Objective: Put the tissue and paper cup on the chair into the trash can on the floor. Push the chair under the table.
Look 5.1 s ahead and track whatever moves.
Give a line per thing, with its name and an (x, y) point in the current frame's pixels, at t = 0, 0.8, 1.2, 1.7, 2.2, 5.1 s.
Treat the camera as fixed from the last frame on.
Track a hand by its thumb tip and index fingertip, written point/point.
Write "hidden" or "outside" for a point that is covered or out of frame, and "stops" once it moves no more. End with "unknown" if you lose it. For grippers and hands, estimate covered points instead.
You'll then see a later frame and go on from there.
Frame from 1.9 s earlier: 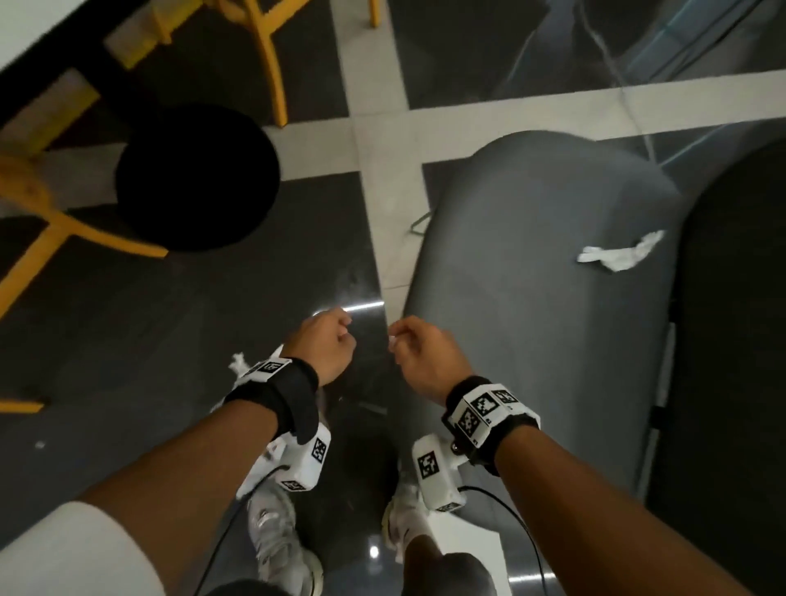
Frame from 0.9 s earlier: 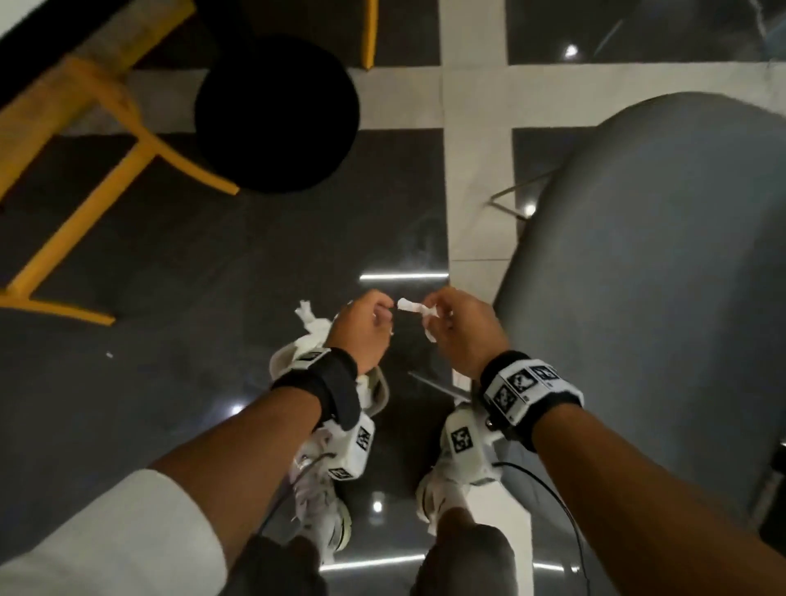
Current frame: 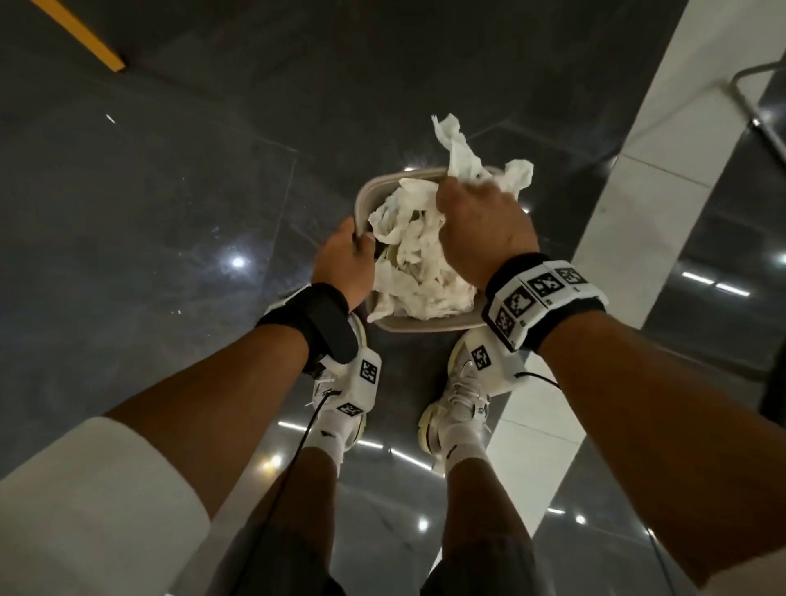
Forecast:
crumpled white tissue: (481, 175) (457, 166) hidden hidden hidden hidden
small beige trash can: (427, 252) (404, 237) (415, 225) (383, 190) (369, 131) (441, 214)
left hand: (367, 232)/(369, 232) (339, 223)/(344, 229) (347, 221)/(352, 218) (317, 197)/(321, 202) (290, 124)/(299, 136) unknown
right hand: (453, 221)/(444, 197) (447, 219)/(438, 214) (370, 250)/(383, 249) (379, 168)/(391, 146) (480, 227)/(463, 214) outside

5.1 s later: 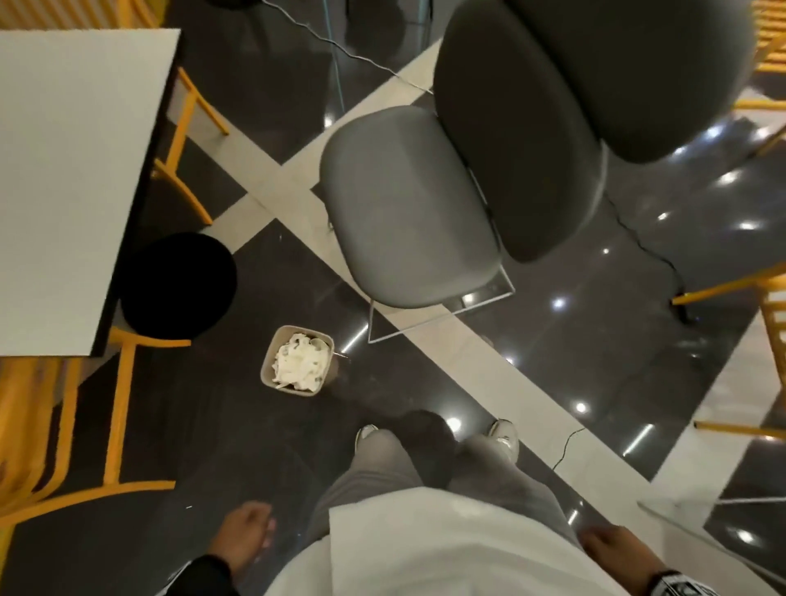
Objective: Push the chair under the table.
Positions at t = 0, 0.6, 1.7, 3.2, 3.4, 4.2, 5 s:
grey padded chair: (473, 184) (473, 184) (473, 184) (486, 121) (485, 140) (450, 152) (345, 169)
left hand: (264, 514)/(271, 522) (446, 433)/(452, 439) (569, 229)/(577, 223) outside/(716, 7) (700, 4)/(704, 44) (625, 54)/(628, 90) (406, 90)/(425, 116)
right hand: (584, 538)/(577, 556) (729, 534)/(724, 546) unknown

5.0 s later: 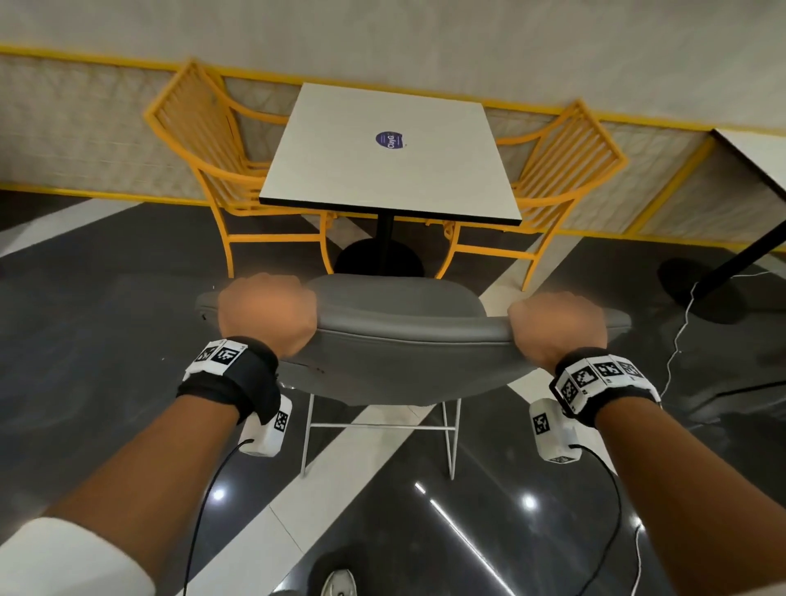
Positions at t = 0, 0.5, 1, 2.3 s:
grey padded chair: (399, 340) (399, 295) (397, 260) (400, 237)
left hand: (296, 293)/(285, 316) (308, 232)/(298, 253) (314, 185)/(307, 206) (324, 150)/(317, 168)
right hand: (521, 306)/(540, 338) (501, 245)/(517, 272) (486, 199)/(499, 224) (480, 163)/(492, 186)

